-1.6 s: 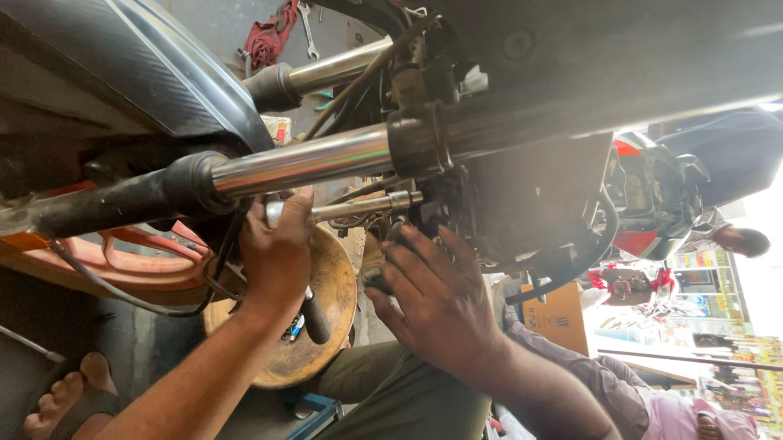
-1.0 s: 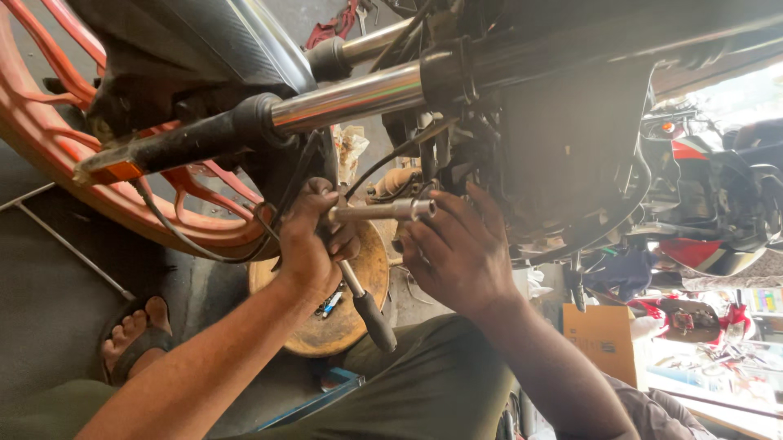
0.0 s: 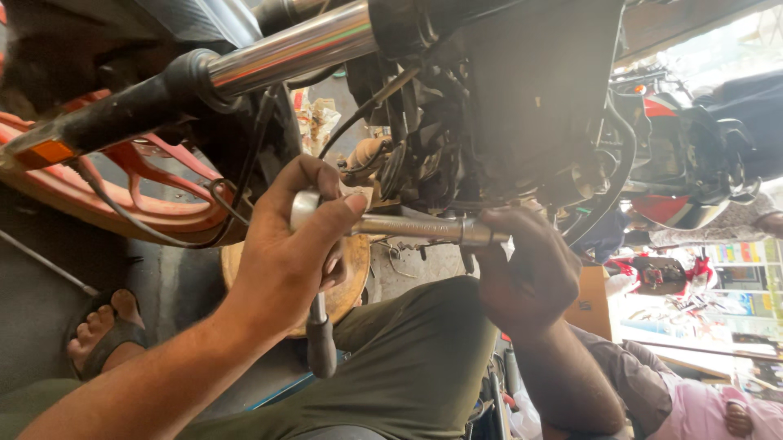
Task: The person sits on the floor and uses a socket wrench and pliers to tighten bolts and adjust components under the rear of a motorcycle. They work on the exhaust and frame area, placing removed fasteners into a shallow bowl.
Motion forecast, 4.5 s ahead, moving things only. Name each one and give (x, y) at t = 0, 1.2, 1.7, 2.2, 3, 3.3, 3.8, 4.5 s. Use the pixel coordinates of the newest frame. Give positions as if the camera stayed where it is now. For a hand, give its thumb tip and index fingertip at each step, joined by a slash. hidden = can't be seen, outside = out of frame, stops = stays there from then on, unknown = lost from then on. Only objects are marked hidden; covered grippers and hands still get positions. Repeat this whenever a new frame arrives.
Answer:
ratchet wrench with extension and socket: (312, 263) (306, 337) (299, 334) (330, 330) (322, 355) (361, 298) (320, 252) (278, 189)
thin black loose-ended cable: (362, 111) (362, 111) (362, 111) (362, 111) (362, 111) (362, 111) (362, 111) (393, 159)
left hand: (355, 206)/(334, 204) (357, 364)/(331, 375) (337, 358)/(304, 360) (409, 373)/(360, 382) (368, 391)/(363, 370) (455, 369)/(406, 327) (351, 207)/(345, 180) (302, 157)/(282, 141)
right hand: (484, 230)/(500, 211) (493, 428)/(466, 351) (464, 423)/(475, 371) (499, 428)/(493, 350) outside/(524, 402) (518, 328)/(505, 303) (452, 183)/(427, 167) (311, 214)/(352, 162)

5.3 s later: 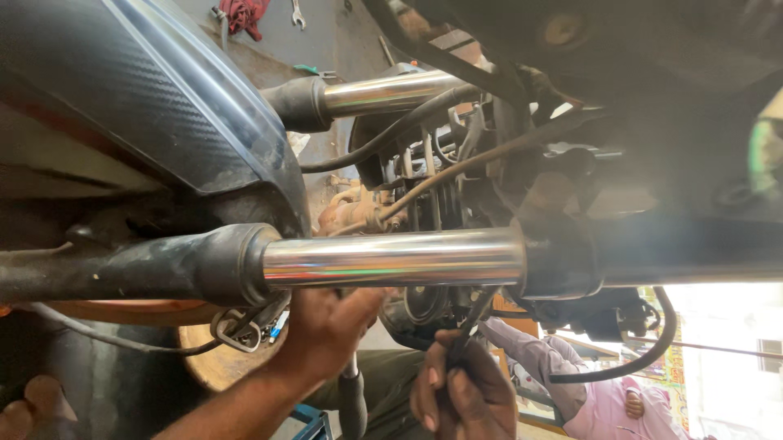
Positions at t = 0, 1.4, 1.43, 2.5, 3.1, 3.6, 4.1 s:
ratchet wrench with extension and socket: (343, 342) (344, 321) (346, 320) (334, 258) (314, 270) (252, 291) (310, 265)
thin black loose-ended cable: (462, 336) (443, 332) (444, 331) (409, 276) stops
left hand: (385, 282)/(386, 272) (394, 265)/(385, 231) (395, 263)/(388, 228) (377, 228)/(349, 200) (332, 234)/(315, 207) (278, 164)/(293, 186) (325, 228)/(318, 183)
right hand: (468, 380)/(445, 335) (439, 376)/(415, 331) (438, 377)/(415, 331) (416, 238)/(392, 210) (408, 220)/(380, 201) (384, 204)/(362, 180) (395, 212)/(366, 190)

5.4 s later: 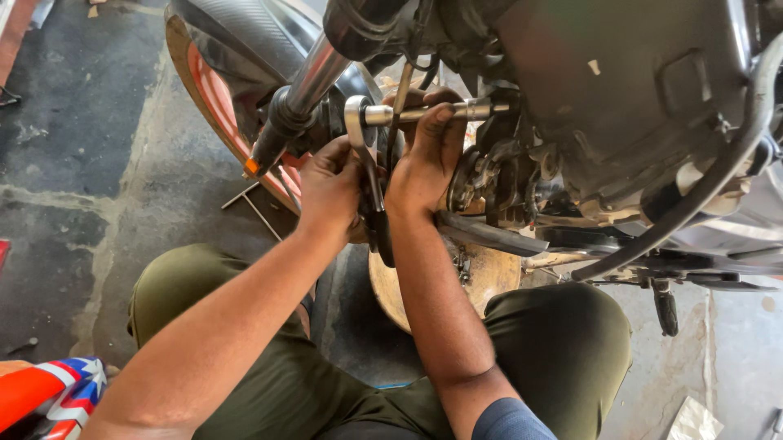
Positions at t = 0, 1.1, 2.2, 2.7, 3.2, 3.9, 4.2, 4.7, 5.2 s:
ratchet wrench with extension and socket: (369, 169) (364, 170) (372, 149) (366, 149) (377, 173) (377, 154) (375, 183) (376, 173) (375, 151)
left hand: (361, 146)/(374, 144) (360, 97)/(384, 109) (398, 108)/(396, 101) (394, 104)/(389, 100) (383, 86)/(400, 104) (389, 108)/(388, 108) (396, 93)/(403, 129) (395, 96)/(400, 121) (404, 102)/(395, 106)
right hand: (444, 112)/(426, 101) (462, 109)/(440, 92) (405, 138)/(434, 99) (379, 296)/(386, 238) (383, 365)/(366, 341) (384, 371)/(366, 348) (386, 376)/(367, 352) stops

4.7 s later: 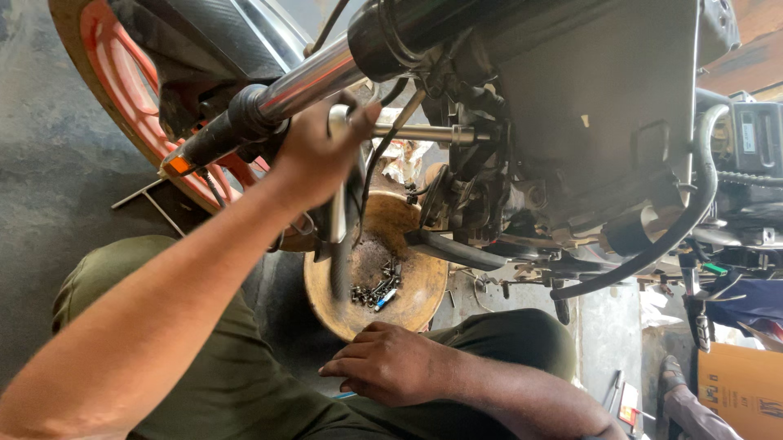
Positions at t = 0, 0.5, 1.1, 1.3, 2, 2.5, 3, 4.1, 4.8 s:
ratchet wrench with extension and socket: (339, 183) (343, 162) (344, 168) (349, 201) (338, 184) (338, 191) (355, 186) (345, 200) (334, 198)
left hand: (369, 109)/(363, 131) (381, 117)/(364, 117) (395, 125)/(371, 102) (388, 95)/(385, 103) (384, 97)/(386, 97) (364, 100)/(387, 90) (378, 116)/(396, 98) (339, 94)/(354, 134) (351, 96)/(361, 118)
right hand: (346, 397)/(325, 372) (344, 400)/(321, 376) (342, 399)/(317, 378) (337, 396)/(314, 376) (340, 318)/(299, 294) (314, 251)/(295, 264) (345, 267)/(355, 244) (409, 148)/(402, 148) (407, 152)/(409, 151)

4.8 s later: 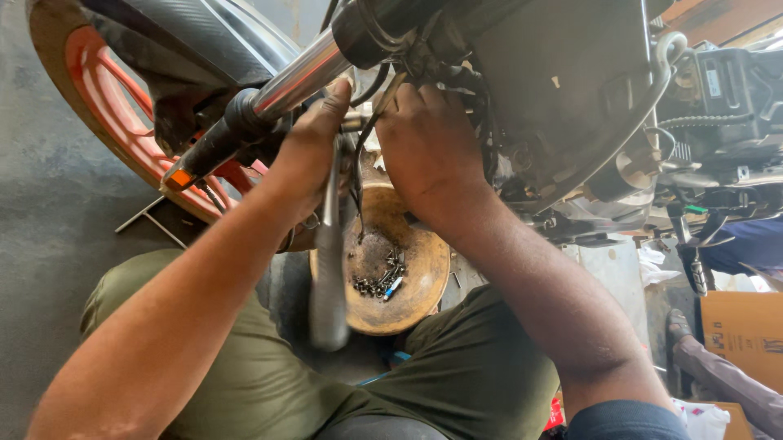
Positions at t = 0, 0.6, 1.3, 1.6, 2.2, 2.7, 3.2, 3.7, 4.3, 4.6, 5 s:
ratchet wrench with extension and socket: (333, 189) (338, 169) (335, 178) (340, 158) (337, 162) (338, 167) (344, 159) (346, 166) (346, 162) (320, 184) (322, 177)
left hand: (337, 90)/(349, 111) (359, 119)/(352, 92) (346, 93)/(346, 102) (357, 110)/(340, 98) (359, 117)/(344, 103) (359, 113)/(343, 100) (359, 112)/(350, 101) (362, 125)/(344, 116) (361, 116)/(352, 113) (341, 95)/(349, 111) (333, 86)/(331, 111)
right hand: (396, 136)/(398, 136) (398, 127)/(393, 123) (402, 133)/(390, 120) (396, 130)/(388, 123) (396, 133)/(392, 127) (393, 127)/(386, 124) (391, 128)/(386, 122) (371, 326)/(367, 315) (362, 346)/(360, 337) (364, 344)/(361, 336) (371, 356)/(359, 345)

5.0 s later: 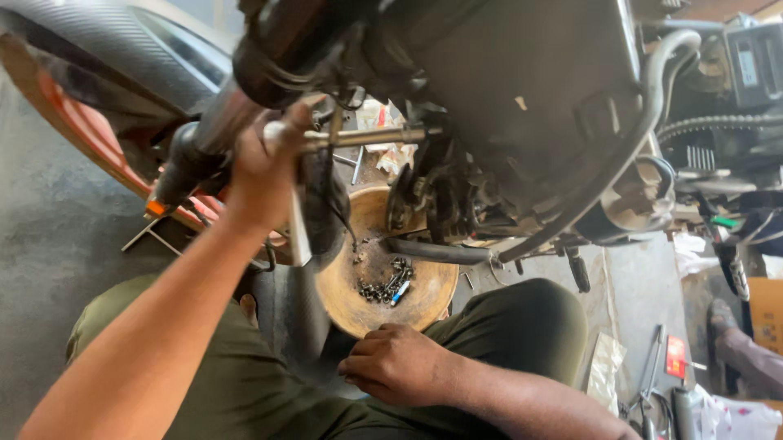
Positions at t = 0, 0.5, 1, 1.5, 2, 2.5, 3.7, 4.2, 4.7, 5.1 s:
ratchet wrench with extension and socket: (294, 202) (297, 175) (272, 231) (189, 329) (227, 314) (251, 308) (420, 337) (427, 337) (422, 362) (416, 332)
left hand: (294, 105)/(301, 129) (284, 111)/(291, 129) (263, 159)/(272, 186) (158, 258)/(173, 276) (216, 250)/(215, 266) (262, 263)/(257, 256) (459, 194)/(453, 197) (472, 207)/(464, 202) (465, 212)/(471, 199) (438, 197)/(451, 186)
right hand: (358, 386)/(346, 373) (359, 395)/(353, 381) (379, 383)/(377, 368) (391, 283)/(398, 258) (410, 245)/(407, 233) (417, 233)/(417, 215) (414, 306)/(409, 333) (417, 317)/(410, 335) (395, 321)/(392, 343) (404, 299)/(401, 303)

